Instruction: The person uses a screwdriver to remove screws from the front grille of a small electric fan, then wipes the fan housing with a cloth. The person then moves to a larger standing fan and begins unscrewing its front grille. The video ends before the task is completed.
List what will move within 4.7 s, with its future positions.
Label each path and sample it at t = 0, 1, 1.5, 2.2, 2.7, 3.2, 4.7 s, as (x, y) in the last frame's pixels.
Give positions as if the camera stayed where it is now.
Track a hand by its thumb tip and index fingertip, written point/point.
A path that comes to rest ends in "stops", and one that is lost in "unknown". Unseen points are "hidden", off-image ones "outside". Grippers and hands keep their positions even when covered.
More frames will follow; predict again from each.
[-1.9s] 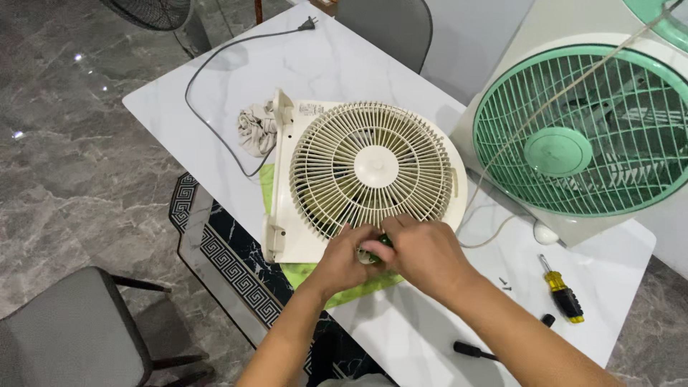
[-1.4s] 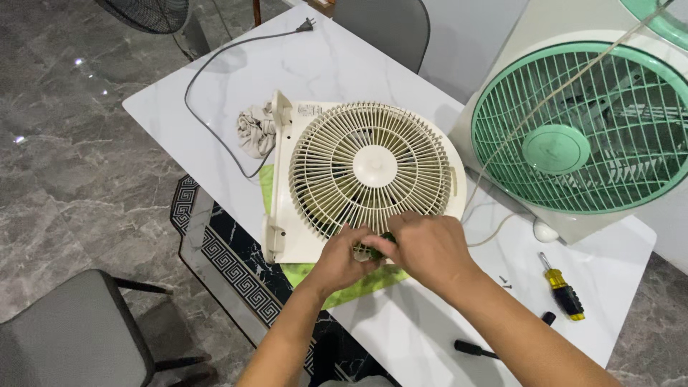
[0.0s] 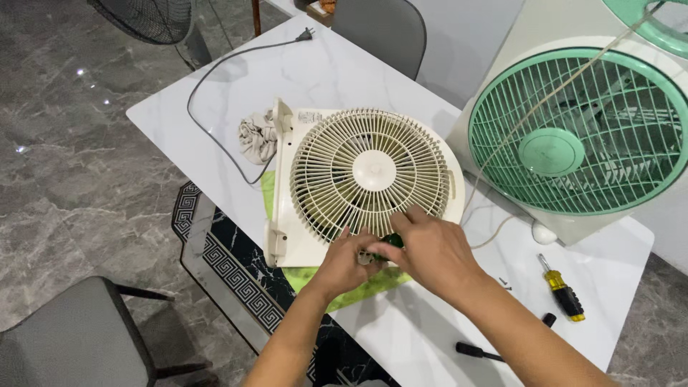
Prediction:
green and black screwdriver: (389, 244) (381, 253) (379, 253) (377, 249) (384, 246) (429, 228) (589, 307)
small metal screw: hidden hidden hidden hidden (489, 283) hidden (507, 261)
left hand: (383, 269)/(383, 252) (379, 266)/(383, 243) (378, 267)/(383, 245) (363, 267)/(374, 241) (354, 265)/(372, 239) (362, 256)/(369, 240) (478, 251)/(482, 250)
right hand: (379, 250)/(399, 230) (381, 264)/(371, 243) (387, 263)/(374, 243) (382, 256)/(382, 240) (378, 246)/(398, 239) (440, 228)/(456, 212) (622, 320)/(634, 316)

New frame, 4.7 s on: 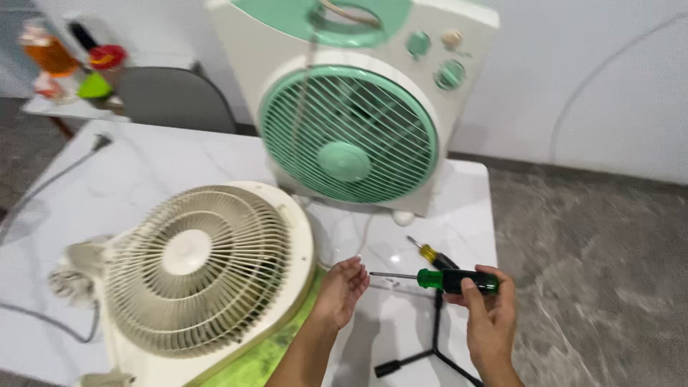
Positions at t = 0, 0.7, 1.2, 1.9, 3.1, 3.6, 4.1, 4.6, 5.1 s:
green and black screwdriver: (443, 279) (367, 259) (363, 264) (361, 258) (396, 252) (365, 265) (322, 281) (305, 291) (287, 306)
small metal screw: (365, 273) (281, 264) (278, 266) (258, 259) (319, 251) (290, 299) (262, 322) (250, 329) (231, 339)
left hand: (355, 265)/(358, 262) (283, 257)/(289, 252) (281, 259)/(288, 255) (269, 250)/(274, 247) (285, 278)/(282, 243) (293, 317)/(284, 271) (292, 315)/(285, 277) stops
right hand: (467, 280)/(477, 268) (394, 263)/(406, 244) (390, 270)/(402, 249) (388, 262)/(398, 253) (424, 247)/(426, 247) (380, 253)/(390, 239) (327, 276)/(339, 252) (308, 294)/(315, 267) (291, 314)/(290, 288)

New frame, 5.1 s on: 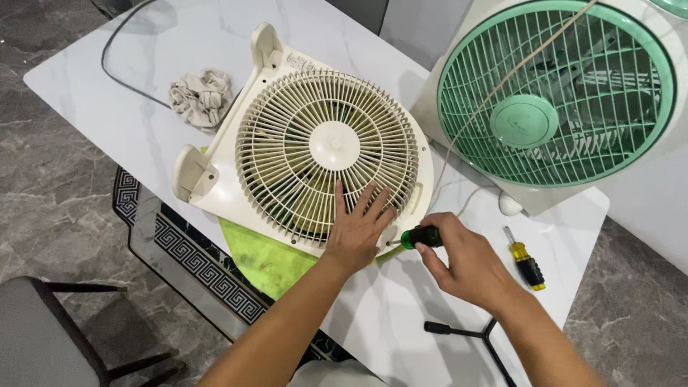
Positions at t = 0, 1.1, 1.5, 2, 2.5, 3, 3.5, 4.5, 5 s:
left hand: (376, 250)/(392, 211) (413, 255)/(416, 229) (411, 259)/(414, 241) (411, 257)/(411, 241) (407, 258)/(411, 232) (409, 256)/(414, 234) (409, 258)/(411, 240) (407, 260)/(415, 240) (408, 258)/(408, 235)
right hand: (416, 247)/(426, 223) (408, 237)/(426, 225) (408, 234)/(437, 232) (413, 242)/(432, 221) (429, 251)/(421, 232) (426, 243)/(421, 229) (420, 234)/(438, 226) (416, 235)/(448, 232) (413, 239)/(430, 228)

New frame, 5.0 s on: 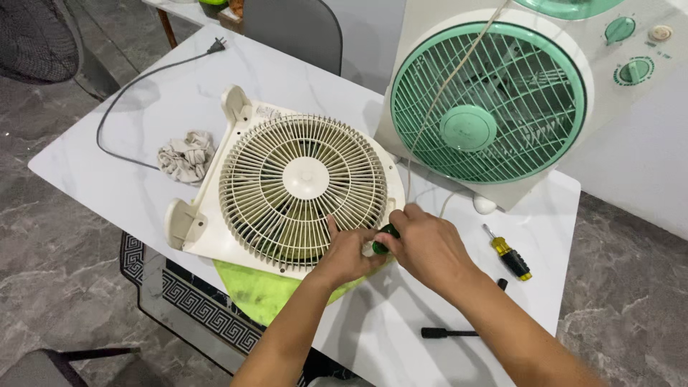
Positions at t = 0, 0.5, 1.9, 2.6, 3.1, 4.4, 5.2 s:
green and black screwdriver: (385, 240) (385, 242) (457, 203) (443, 203) (452, 209) (554, 255) (476, 215)
small metal screw: hidden hidden (461, 259) (461, 259) (461, 259) (477, 231) (390, 221)
left hand: (387, 261)/(385, 241) (355, 259)/(377, 228) (340, 257)/(332, 221) (303, 253)/(292, 227) (317, 240)/(300, 225) (454, 240)/(454, 238) (374, 223)/(380, 219)
right hand: (382, 240)/(397, 229) (387, 253)/(384, 226) (473, 199)/(481, 184) (456, 198)/(464, 184) (465, 205)/(474, 189) (595, 264)/(596, 251) (521, 211)/(514, 196)

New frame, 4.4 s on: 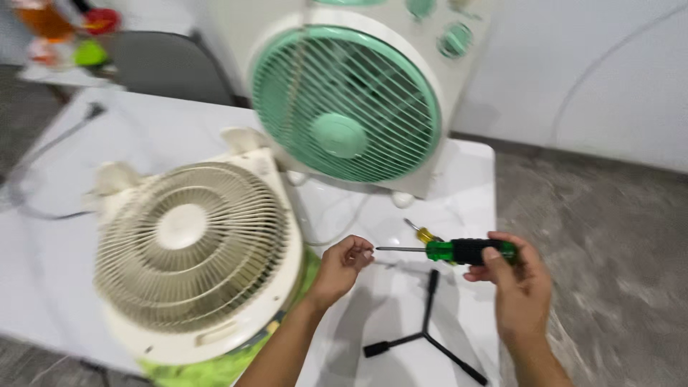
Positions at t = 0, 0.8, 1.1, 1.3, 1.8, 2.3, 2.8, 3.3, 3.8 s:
small cream electric fan: (193, 247) (193, 247) (193, 247) (193, 247) (193, 247) (200, 249) (204, 241) stops
green and black screwdriver: (454, 252) (342, 249) (329, 249) (325, 253) (324, 232) (321, 258) (281, 274) (273, 283) (271, 291)
small metal screw: (371, 250) (228, 299) (209, 297) (213, 303) (210, 295) (233, 322) (210, 335) stops
left hand: (369, 254)/(370, 252) (256, 279)/(264, 271) (239, 278)/(247, 268) (243, 282)/(252, 274) (239, 276)/(252, 263) (271, 315)/(239, 278) (288, 317)/(250, 269) (288, 315)/(255, 267) (291, 316)/(257, 269)
right hand: (490, 252)/(491, 236) (379, 235)/(373, 217) (369, 249)/(362, 222) (361, 249)/(354, 221) (337, 221)/(354, 196) (325, 253)/(341, 222) (282, 280)/(287, 245) (274, 292)/(273, 259) (277, 303)/(270, 272)

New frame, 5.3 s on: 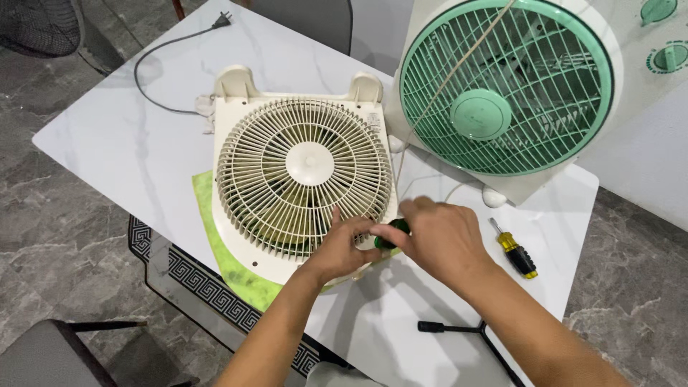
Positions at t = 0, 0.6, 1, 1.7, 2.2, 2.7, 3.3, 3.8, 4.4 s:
left hand: (385, 259)/(382, 234) (386, 257)/(382, 236) (387, 259)/(382, 238) (388, 262)/(387, 239) (387, 261)/(389, 232) (384, 261)/(387, 235) (385, 262)/(387, 237) (384, 261)/(390, 236) (362, 255)/(377, 226)
right hand: (384, 233)/(415, 227) (388, 238)/(386, 225) (393, 239)/(390, 225) (393, 237)/(413, 212) (389, 250)/(383, 226) (390, 241)/(394, 226) (382, 233)/(409, 227) (385, 231)/(404, 223) (389, 244)/(393, 225)

